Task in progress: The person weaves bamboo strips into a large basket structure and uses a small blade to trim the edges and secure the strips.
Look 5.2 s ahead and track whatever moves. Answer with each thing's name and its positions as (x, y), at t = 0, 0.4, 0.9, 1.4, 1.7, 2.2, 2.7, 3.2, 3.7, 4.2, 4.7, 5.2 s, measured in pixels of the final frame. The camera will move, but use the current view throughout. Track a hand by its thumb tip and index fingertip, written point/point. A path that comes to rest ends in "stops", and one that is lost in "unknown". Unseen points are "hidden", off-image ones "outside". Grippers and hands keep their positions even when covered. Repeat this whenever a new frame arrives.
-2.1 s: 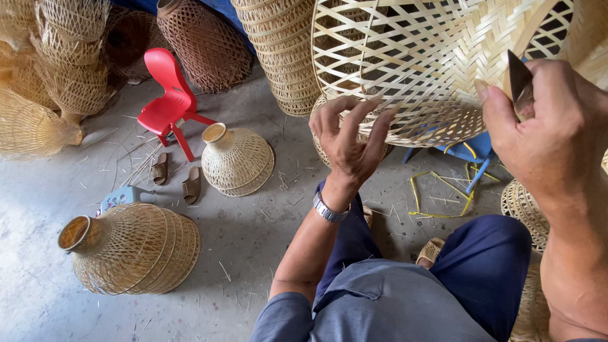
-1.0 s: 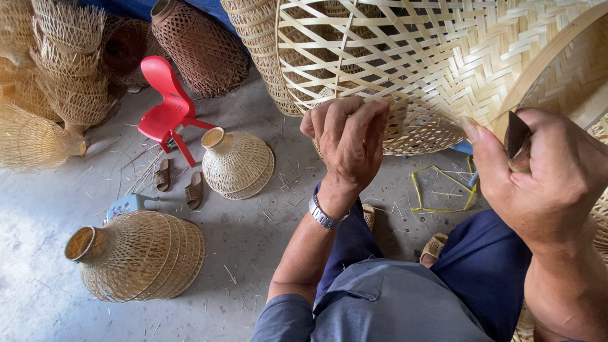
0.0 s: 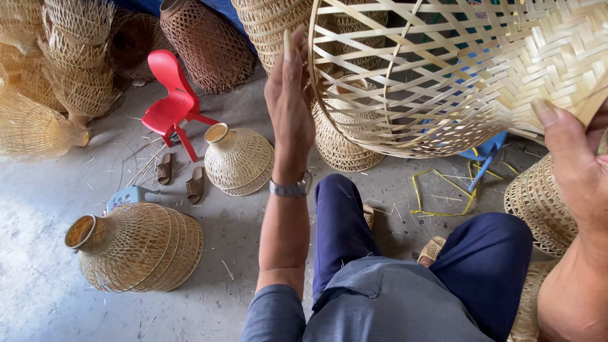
woven bamboo lampshade basket: (451, 66) (458, 71) (462, 68) (443, 64) (443, 53) (416, 38) (413, 39) (409, 38) (414, 44) (421, 45) (404, 38) (398, 38)
knife with wooden handle: hidden hidden hidden (603, 89) (556, 116) (478, 163) (468, 156) (455, 139) (437, 181) (455, 158) (430, 165) (421, 159)
left hand: (288, 59)/(295, 35) (301, 49)/(314, 30) (366, 99)/(308, 42) (298, 50)/(315, 47) (294, 55)/(313, 44) (288, 56)/(305, 47) (287, 62)/(305, 52) (283, 66)/(300, 58) (286, 67)/(304, 61) (293, 70)/(310, 63) (301, 79)/(317, 73) (303, 85)/(320, 77)
right hand: (545, 107)/(551, 72) (555, 100)/(557, 71) (556, 96)/(562, 74) (554, 89)/(574, 77) (581, 83)/(591, 62) (423, 118)/(457, 71) (407, 111)/(416, 76) (410, 112)/(441, 71) (373, 160)/(370, 140) (426, 125)/(432, 94) (391, 139)/(416, 87) (377, 135)/(395, 91)

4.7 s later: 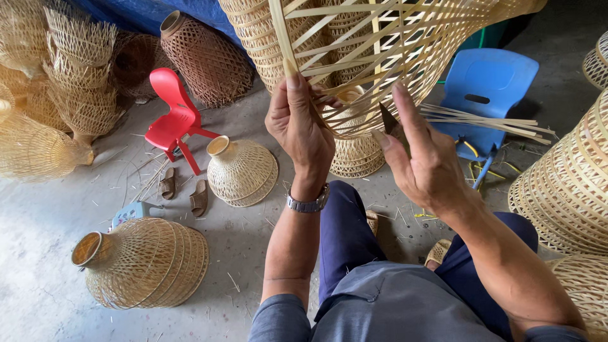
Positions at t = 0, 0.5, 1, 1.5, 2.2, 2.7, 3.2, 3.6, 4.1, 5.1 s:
woven bamboo lampshade basket: (389, 38) (384, 39) (385, 37) (395, 38) (408, 37) (408, 52) (430, 66) (438, 70) (446, 53) (439, 50)
knife with wooden handle: (423, 161) (414, 156) hidden hidden (433, 220) (571, 183) (571, 115) (580, 117) (549, 129) (460, 164)
left hand: (290, 84)/(307, 77) (293, 89)/(310, 81) (300, 90)/(314, 80) (301, 86)/(316, 74) (305, 81)/(321, 71) (274, 98)/(283, 90) (306, 101)/(318, 92) (316, 96)/(320, 82) (330, 99)/(331, 80) (350, 108)/(347, 90)
right hand: (383, 138)/(403, 86) (370, 135)/(383, 90) (354, 151)/(352, 129) (357, 180)/(356, 151) (403, 207)/(403, 183) (568, 112)/(565, 106) (530, 62)/(542, 56) (545, 55)/(535, 55) (523, 89)/(539, 51) (384, 133)/(411, 66)

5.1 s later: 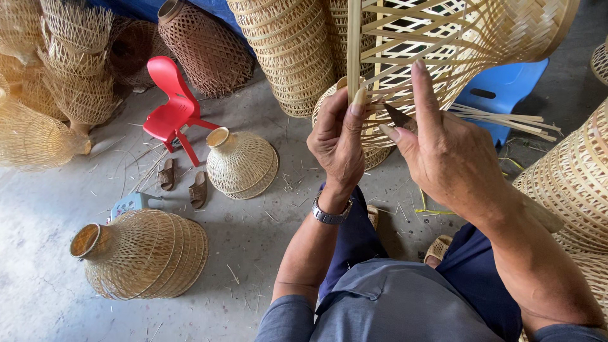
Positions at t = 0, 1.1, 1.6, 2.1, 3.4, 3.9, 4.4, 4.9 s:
woven bamboo lampshade basket: (451, 48) (443, 46) (444, 42) (483, 62) (434, 49) (431, 47) (434, 45) (445, 51)
knife with wooden handle: (470, 169) (510, 139) (418, 178) (436, 211) (478, 175) (535, 220) outside (557, 80)
left hand: (356, 107)/(353, 87) (352, 99)/(349, 79) (351, 100)/(351, 83) (350, 99)/(351, 79) (329, 100)/(335, 82) (286, 87)/(293, 73) (292, 92)/(299, 79) (322, 103)/(334, 110)
right hand: (391, 134)/(422, 65) (419, 111)/(389, 91) (360, 157)/(354, 124) (358, 206)/(347, 169) (450, 118)/(469, 82) (537, 158)/(537, 138) (590, 47)/(607, 18) (510, 77)/(523, 83)

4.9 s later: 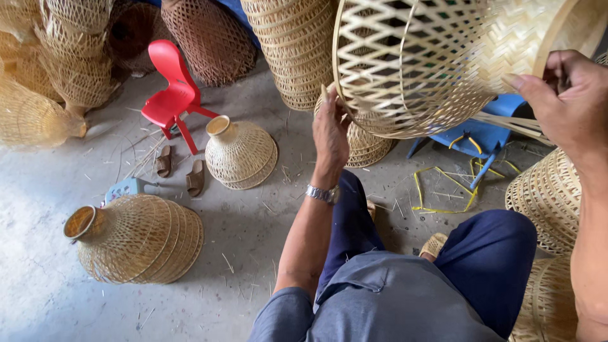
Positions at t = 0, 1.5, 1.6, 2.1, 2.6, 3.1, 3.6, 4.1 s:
woven bamboo lampshade basket: (456, 52) (453, 73) (449, 66) (452, 59) (460, 60) (466, 66) (470, 70) (476, 72)
knife with wooden handle: (564, 85) (564, 86) (564, 69) (559, 91) (554, 123) (543, 142) (549, 152) (562, 145)
left hand: (330, 97)/(341, 105) (390, 94)/(380, 71) (388, 91)/(377, 63) (375, 97)/(333, 68) (318, 72)/(336, 64) (337, 105)/(341, 98) (336, 80)/(351, 72) (348, 94)/(355, 88)
right hand: (519, 80)/(531, 87) (526, 76)/(538, 85) (526, 72)/(536, 77) (530, 83)/(531, 78) (519, 104)/(535, 111) (519, 103)/(523, 112) (517, 134)/(527, 137) (524, 132)/(529, 135)

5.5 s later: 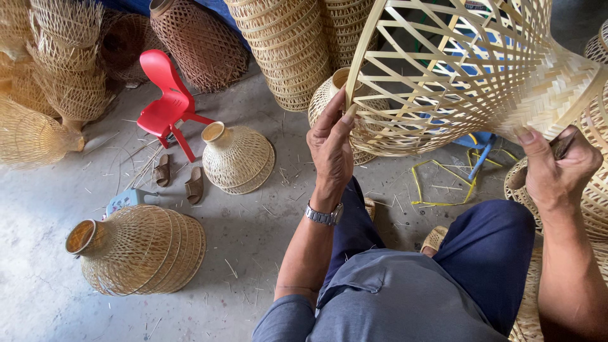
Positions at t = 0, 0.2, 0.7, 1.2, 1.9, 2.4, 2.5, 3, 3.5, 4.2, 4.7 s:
woven bamboo lampshade basket: (470, 71) (471, 72) (467, 68) (464, 75) (450, 80) (449, 71) (449, 66) (453, 73) (463, 71) (472, 56) (472, 59)
knife with wooden handle: (551, 155) (551, 158) (542, 159) (545, 158) (543, 151) (536, 152) (538, 162) (545, 145) (564, 167) (605, 164) (539, 249)
left hand: (347, 118)/(341, 92) (352, 115)/(344, 89) (343, 113)/(334, 93) (346, 107)/(345, 98) (336, 104)/(336, 91) (324, 106)/(331, 105) (325, 112)/(332, 108) (331, 92)/(339, 83) (333, 97)/(332, 88) (317, 90)/(313, 74) (338, 93)/(336, 79)
right hand: (528, 135)/(534, 151) (527, 137)/(534, 155) (513, 142)/(520, 140) (513, 139)/(520, 141) (510, 140)/(513, 144) (495, 136)/(516, 134) (504, 135)/(518, 133) (513, 128)/(520, 130) (531, 143)/(539, 146) (548, 131)/(564, 131) (602, 189)/(582, 195)

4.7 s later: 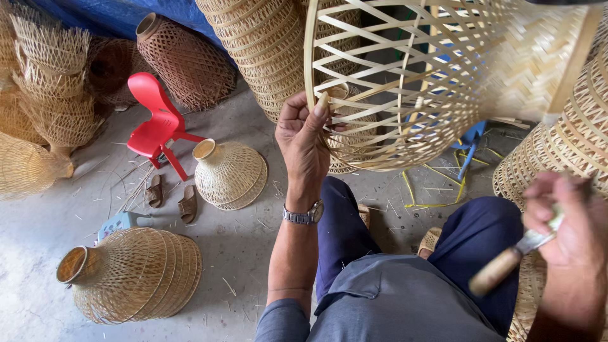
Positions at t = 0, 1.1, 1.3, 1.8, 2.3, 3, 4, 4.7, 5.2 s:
woven bamboo lampshade basket: (442, 66) (418, 66) (417, 66) (422, 75) (416, 68) (422, 73) (421, 78) (429, 83) (390, 73)
knife with wooden handle: (527, 242) (483, 151) (485, 150) (484, 147) (492, 146) (488, 151) (523, 144) (508, 130) (538, 103)
left hand: (318, 106)/(316, 92) (323, 108)/(317, 98) (324, 110)/(319, 99) (326, 110)/(322, 100) (316, 103)/(314, 94) (327, 110)/(324, 102) (334, 106)/(331, 102) (335, 100)/(334, 97) (309, 101)/(307, 94)
right hand: (580, 180)/(562, 187) (400, 134)/(411, 82) (393, 129)/(401, 75) (406, 125)/(391, 95) (414, 126)/(398, 105) (400, 134)/(391, 88) (425, 111)/(393, 92) (419, 118)/(401, 97) (513, 76)/(514, 42)

